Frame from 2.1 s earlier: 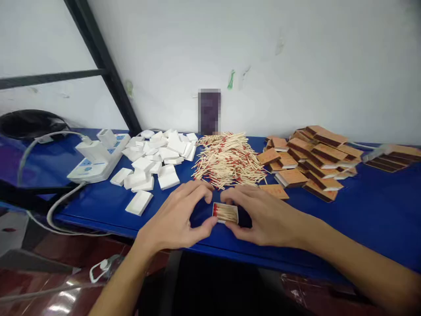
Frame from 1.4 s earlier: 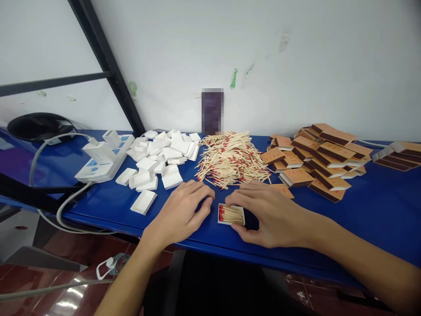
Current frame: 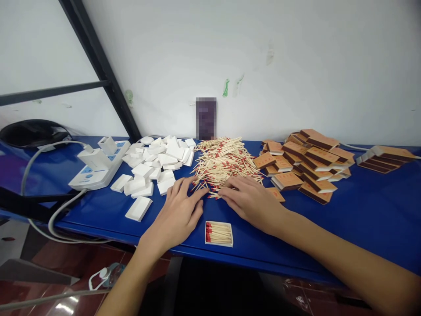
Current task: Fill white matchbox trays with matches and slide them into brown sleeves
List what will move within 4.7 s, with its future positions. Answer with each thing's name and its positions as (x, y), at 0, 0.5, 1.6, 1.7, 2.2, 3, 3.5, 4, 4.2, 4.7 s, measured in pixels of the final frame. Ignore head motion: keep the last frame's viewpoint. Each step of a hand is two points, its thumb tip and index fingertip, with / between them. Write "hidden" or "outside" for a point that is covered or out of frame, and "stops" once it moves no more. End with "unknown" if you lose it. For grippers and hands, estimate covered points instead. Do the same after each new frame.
small bunch of matches: (216, 194) (220, 204) (221, 203) (221, 203) (219, 203) (220, 203) (221, 203) (222, 207) (218, 207) (216, 209)
left hand: (200, 201)/(210, 189) (203, 204)/(217, 199) (205, 205)/(214, 201) (205, 206)/(214, 201) (207, 208)/(215, 202) (208, 208)/(213, 208) (207, 208)/(213, 205) (210, 207)/(214, 202) (213, 210)/(215, 206) (212, 210)/(211, 210)
right hand: (225, 196)/(222, 197) (227, 205)/(226, 208) (231, 202)/(229, 201) (230, 203)/(228, 201) (226, 204)/(221, 203) (231, 203)/(221, 203) (230, 204)/(220, 200) (226, 205)/(223, 208) (222, 206)/(218, 209) (219, 207)/(218, 212)

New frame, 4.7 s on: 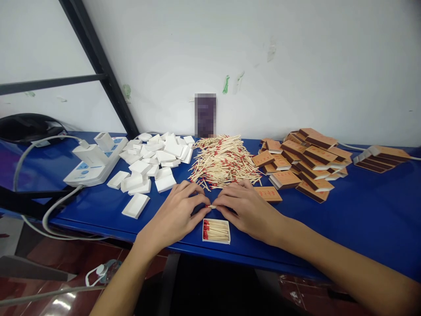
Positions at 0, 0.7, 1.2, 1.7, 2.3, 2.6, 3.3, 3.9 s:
small bunch of matches: (213, 206) (213, 206) (214, 204) (214, 204) (217, 232) (216, 231) (215, 227) (215, 226)
left hand: (210, 207)/(209, 207) (209, 206)/(207, 208) (209, 205)/(208, 206) (205, 204)/(205, 207) (210, 249)/(222, 208) (212, 239)/(221, 215) (214, 238)/(209, 227) (215, 236)/(207, 225)
right hand: (217, 205)/(215, 210) (218, 206)/(215, 210) (219, 205)/(214, 208) (218, 205)/(215, 207) (226, 236)/(221, 241) (222, 234)/(215, 238) (225, 225)/(222, 229) (216, 220)/(216, 218)

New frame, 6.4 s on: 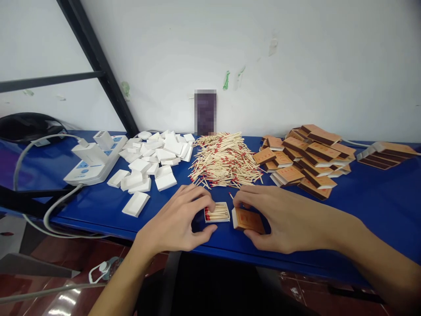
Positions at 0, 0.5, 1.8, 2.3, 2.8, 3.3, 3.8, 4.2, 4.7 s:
white matchbox tray: (217, 212) (217, 212) (217, 213) (214, 213) (234, 212) (255, 212) hidden hidden hidden
brown matchbox sleeve: (248, 220) (247, 205) (230, 214) (228, 215) (225, 218) (281, 215) outside outside (420, 135)
left hand: (213, 226)/(211, 216) (213, 222)/(210, 217) (218, 228)/(216, 211) (216, 227)/(216, 219) (218, 234)/(217, 212) (216, 222)/(210, 210) (208, 206)/(212, 206) stops
right hand: (250, 230)/(250, 220) (247, 214)/(242, 204) (229, 225)/(219, 209) (229, 224)/(221, 205) (228, 228)/(217, 209) (269, 227)/(251, 217) outside (406, 138)/(394, 131) (388, 145)/(384, 138)

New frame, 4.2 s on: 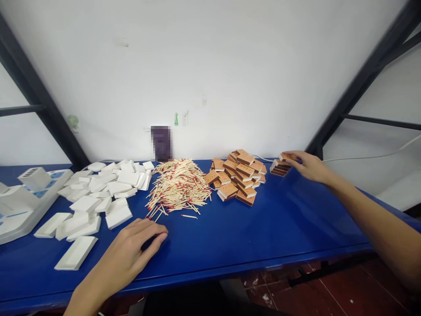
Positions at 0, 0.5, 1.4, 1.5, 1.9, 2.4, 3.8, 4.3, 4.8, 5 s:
white matchbox tray: (118, 213) (118, 213) (118, 213) (118, 213) (118, 213) (120, 210) (177, 254) (176, 256) stops
brown matchbox sleeve: (228, 191) (228, 191) (228, 191) (228, 191) (228, 191) (228, 199) (230, 215) stops
small bunch of matches: hidden hidden hidden hidden hidden hidden (180, 224) (176, 231) (171, 233) (171, 233)
left hand: (163, 236)/(169, 235) (164, 236)/(168, 237) (163, 235)/(169, 235) (157, 233)/(168, 230) (121, 237)/(127, 231) (128, 221)/(134, 218) (163, 253)/(161, 247) (148, 228)/(154, 230) (148, 237)/(161, 236) (154, 234)/(162, 235)

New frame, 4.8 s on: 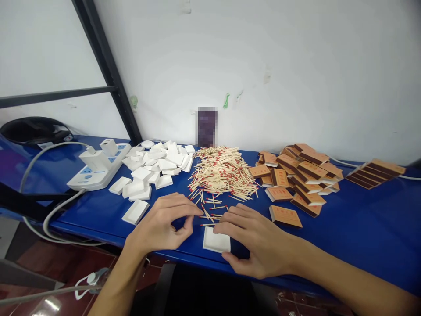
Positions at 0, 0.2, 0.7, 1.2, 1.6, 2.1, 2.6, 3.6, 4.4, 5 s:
left hand: (192, 214)/(206, 217) (196, 212)/(203, 215) (199, 217)/(207, 215) (193, 224)/(209, 223) (195, 221)/(212, 213) (199, 222)/(204, 217) (202, 221)/(207, 222) (198, 210)/(202, 212) (199, 209)/(202, 206) (193, 205)/(190, 211)
right hand: (225, 252)/(214, 235) (227, 243)/(216, 227) (231, 215)/(229, 220) (233, 218)/(232, 224) (227, 218)/(226, 223) (216, 215)/(218, 219) (238, 212)/(242, 218) (228, 213)/(220, 215) (230, 217)/(208, 217) (232, 216)/(214, 218)

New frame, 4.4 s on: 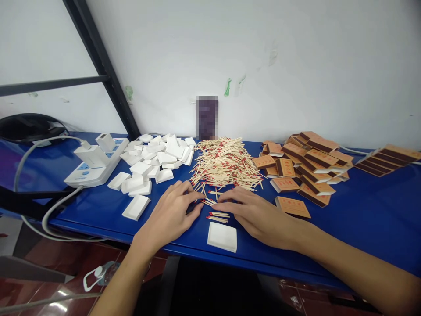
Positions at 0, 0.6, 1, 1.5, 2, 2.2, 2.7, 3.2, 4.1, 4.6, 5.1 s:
white matchbox tray: (222, 237) (222, 237) (222, 237) (222, 237) (222, 237) (222, 237) (222, 237) (222, 237) (220, 228) (214, 225) (218, 226)
small bunch of matches: (218, 217) (218, 217) (218, 217) (217, 213) (218, 215) (218, 214) (217, 211) (218, 211) (228, 203) (214, 228) (218, 227)
left hand: (202, 203)/(205, 199) (195, 199)/(192, 204) (197, 203)/(196, 208) (201, 207)/(211, 207) (210, 215)/(215, 211) (212, 215)/(215, 212) (211, 210)/(215, 210) (212, 207)/(216, 207) (218, 236)/(213, 221) (225, 238)/(216, 225) (225, 240)/(215, 228)
right hand: (234, 210)/(211, 210) (236, 209)/(217, 211) (237, 211)/(217, 216) (236, 212)/(216, 211) (226, 219)/(216, 215) (225, 222)/(215, 215) (224, 218)/(214, 215) (226, 210)/(219, 215) (235, 206)/(228, 211) (225, 233)/(217, 238) (226, 228)/(223, 237)

